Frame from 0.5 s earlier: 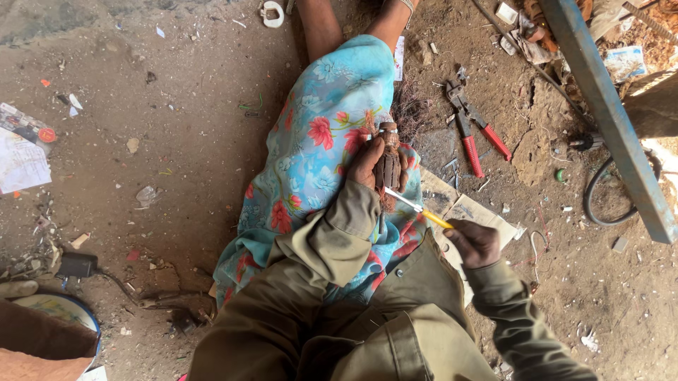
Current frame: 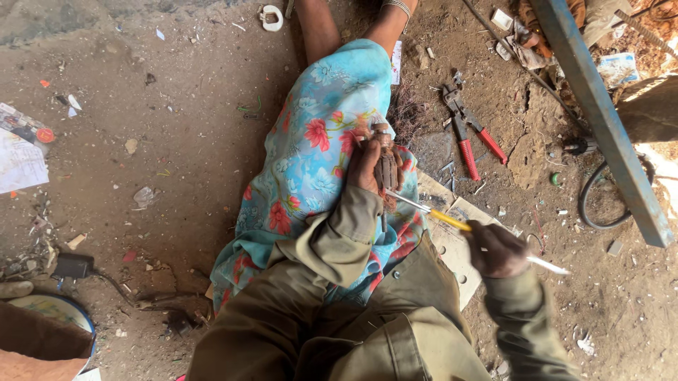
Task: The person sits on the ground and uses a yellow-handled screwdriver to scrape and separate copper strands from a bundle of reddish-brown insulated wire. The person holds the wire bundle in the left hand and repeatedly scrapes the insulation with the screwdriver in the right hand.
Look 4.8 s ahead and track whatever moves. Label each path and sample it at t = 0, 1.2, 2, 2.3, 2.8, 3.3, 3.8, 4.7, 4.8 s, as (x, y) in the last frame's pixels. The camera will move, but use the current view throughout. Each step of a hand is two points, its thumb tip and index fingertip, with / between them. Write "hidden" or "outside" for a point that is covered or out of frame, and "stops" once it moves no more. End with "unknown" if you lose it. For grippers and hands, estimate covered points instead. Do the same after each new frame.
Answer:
yellow-handled screwdriver: (434, 213) (422, 185) (370, 196) (380, 202) (449, 152) (385, 194) (405, 190) (414, 179) (417, 178)
copper wire bundle on rotor: (386, 166) (392, 170) (399, 175) (405, 177) (407, 179) (409, 178) (410, 177) (401, 174) (404, 173)
left hand: (372, 145)/(386, 136) (385, 151)/(395, 137) (399, 156)/(405, 152) (405, 159)/(408, 160) (412, 170)/(409, 166) (411, 171)/(406, 173) (415, 172)/(417, 162) (402, 162)/(404, 156) (405, 163)/(404, 155)
right hand: (462, 228)/(470, 223) (416, 212)/(423, 214) (397, 215)/(399, 214) (398, 219)/(402, 216) (432, 195)/(424, 204) (405, 211)/(406, 210) (409, 211)/(406, 211) (411, 207)/(411, 210) (411, 207)/(412, 210)

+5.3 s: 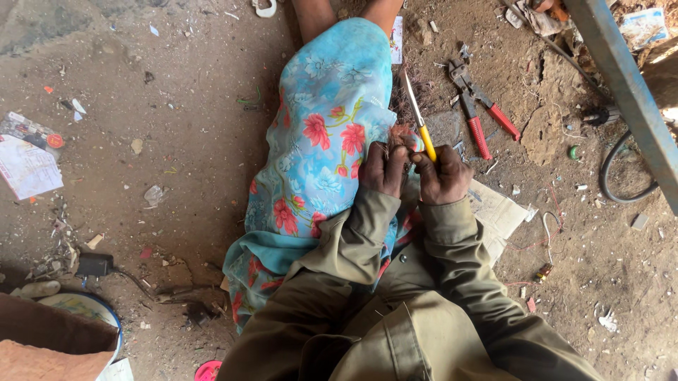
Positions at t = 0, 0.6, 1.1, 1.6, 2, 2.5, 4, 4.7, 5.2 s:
yellow-handled screwdriver: (422, 127) (386, 189) (416, 137) (459, 117) (416, 149) (424, 176) (477, 150) (454, 116) (448, 115)
copper wire bundle on rotor: (402, 153) (397, 154) (403, 159) (409, 159) (406, 169) (414, 174) (416, 166) (414, 168) (408, 175)
left hand: (401, 149)/(403, 147) (396, 150)/(390, 146) (410, 155)/(404, 152) (399, 152)/(401, 149) (399, 154)/(407, 150) (404, 153)/(411, 142) (410, 169)/(414, 152) (422, 183)/(409, 152) (401, 156)/(401, 173)
right hand: (416, 155)/(427, 162) (408, 213)/(413, 194) (414, 186)/(421, 176) (429, 165)/(438, 163) (416, 186)/(414, 186) (424, 200)/(414, 210) (453, 184)/(445, 180) (432, 158)/(435, 150) (429, 154)/(431, 156)

